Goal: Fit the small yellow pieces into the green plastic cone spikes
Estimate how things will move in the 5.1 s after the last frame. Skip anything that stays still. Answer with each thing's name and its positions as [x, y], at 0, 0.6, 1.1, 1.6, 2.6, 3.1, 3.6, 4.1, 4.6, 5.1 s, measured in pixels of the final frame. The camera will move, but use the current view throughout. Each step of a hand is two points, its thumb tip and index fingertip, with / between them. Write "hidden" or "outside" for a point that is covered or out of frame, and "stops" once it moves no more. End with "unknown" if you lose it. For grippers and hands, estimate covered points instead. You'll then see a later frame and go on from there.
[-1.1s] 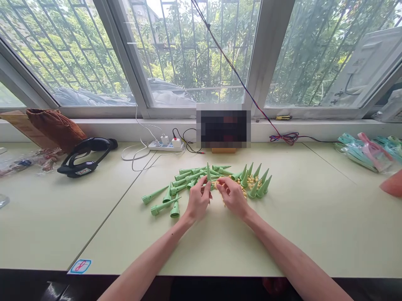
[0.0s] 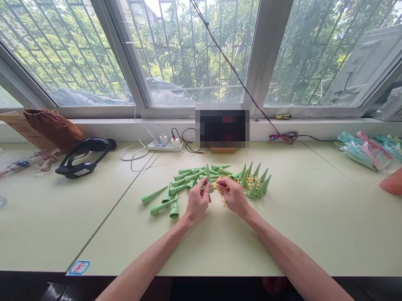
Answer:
green plastic cone spike: [208, 178] [209, 180] [212, 181] [209, 179] [212, 181] [214, 181] [211, 179] [214, 181] [213, 183] [215, 188]
left hand: [212, 184]/[212, 180] [214, 186]/[214, 182] [216, 190]/[216, 184] [213, 182]/[214, 180] [215, 187]/[217, 182] [216, 187]/[217, 182] [214, 183]/[216, 180] [217, 189]/[217, 178] [218, 187]/[216, 178] [214, 182]/[214, 192]
right hand: [219, 184]/[216, 187] [219, 184]/[220, 191] [221, 183]/[227, 194] [218, 184]/[216, 184] [220, 184]/[226, 195] [221, 182]/[226, 194] [220, 183]/[220, 191] [222, 182]/[228, 193] [222, 181]/[227, 192] [223, 181]/[224, 190]

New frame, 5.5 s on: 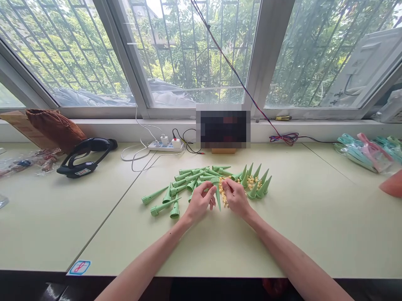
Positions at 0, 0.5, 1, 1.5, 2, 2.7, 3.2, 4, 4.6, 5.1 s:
green plastic cone spike: [217, 193] [216, 186] [215, 185] [215, 184] [217, 184] [215, 183] [214, 183] stops
left hand: [217, 187]/[214, 192] [218, 190]/[218, 189] [212, 180]/[213, 191] [215, 185]/[217, 191] [218, 190]/[221, 184] [218, 186]/[221, 184] [217, 186]/[220, 189] [217, 186]/[214, 195] [216, 186]/[217, 190] [217, 192]/[214, 179]
right hand: [223, 182]/[229, 192] [221, 182]/[227, 193] [224, 181]/[226, 191] [223, 182]/[228, 193] [222, 182]/[230, 193] [219, 184]/[223, 194] [218, 187]/[225, 196] [218, 189]/[226, 197] [219, 187]/[224, 195] [225, 180]/[222, 184]

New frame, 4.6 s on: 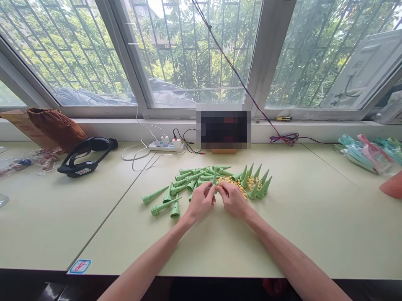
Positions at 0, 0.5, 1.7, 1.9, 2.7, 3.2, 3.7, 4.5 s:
green plastic cone spike: [214, 182] [212, 184] [214, 192] [214, 192] [214, 196] stops
small yellow plastic piece: [217, 186] [223, 180] [219, 188] [219, 189] [217, 186] stops
left hand: [217, 187]/[218, 190] [218, 192]/[215, 179] [218, 191]/[216, 194] [217, 190]/[216, 196] [217, 192]/[218, 193] [217, 190]/[219, 194] [218, 188]/[218, 192] [215, 184]/[213, 192]
right hand: [219, 187]/[224, 196] [225, 180]/[222, 184] [222, 191]/[221, 194] [222, 191]/[222, 195] [219, 186]/[218, 188] [220, 186]/[217, 189] [222, 183]/[219, 185] [219, 185]/[217, 184]

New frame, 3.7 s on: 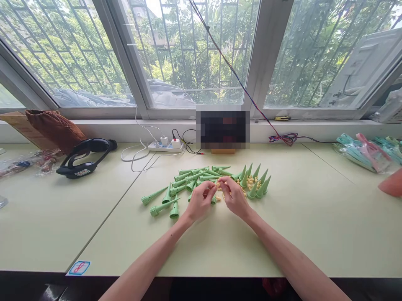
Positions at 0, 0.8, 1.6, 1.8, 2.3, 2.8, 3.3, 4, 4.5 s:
green plastic cone spike: [214, 196] [214, 196] [213, 195] [214, 195] [212, 193] [209, 185] [208, 184] [202, 182] [203, 182]
left hand: [218, 188]/[217, 192] [214, 184]/[212, 192] [219, 195]/[220, 192] [220, 199]/[221, 195] [219, 194]/[220, 191] [216, 185]/[215, 179] [216, 186]/[214, 179] [210, 180]/[210, 179] [211, 182]/[210, 183]

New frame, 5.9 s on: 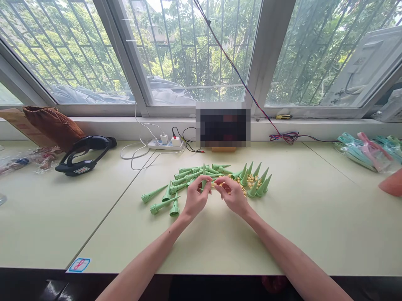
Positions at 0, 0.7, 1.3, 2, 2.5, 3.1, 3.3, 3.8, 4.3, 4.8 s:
right hand: [216, 185]/[214, 186] [215, 186]/[214, 186] [215, 187]/[214, 188] [217, 184]/[218, 194] [215, 187]/[213, 186] [215, 186]/[216, 193] [216, 185]/[218, 195] [214, 187]/[214, 188] [215, 186]/[216, 194] [214, 188]/[214, 188]

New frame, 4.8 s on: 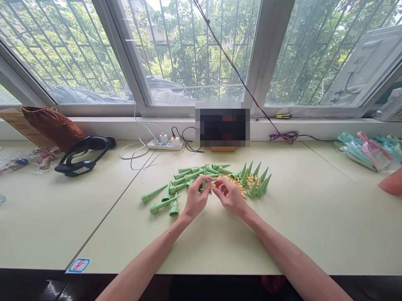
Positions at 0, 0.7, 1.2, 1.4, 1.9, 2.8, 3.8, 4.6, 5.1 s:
right hand: [213, 188]/[214, 188] [215, 186]/[216, 194] [214, 186]/[215, 193] [213, 188]/[214, 191] [215, 187]/[217, 196] [214, 188]/[214, 192] [215, 186]/[217, 197] [215, 187]/[214, 192] [215, 187]/[214, 196]

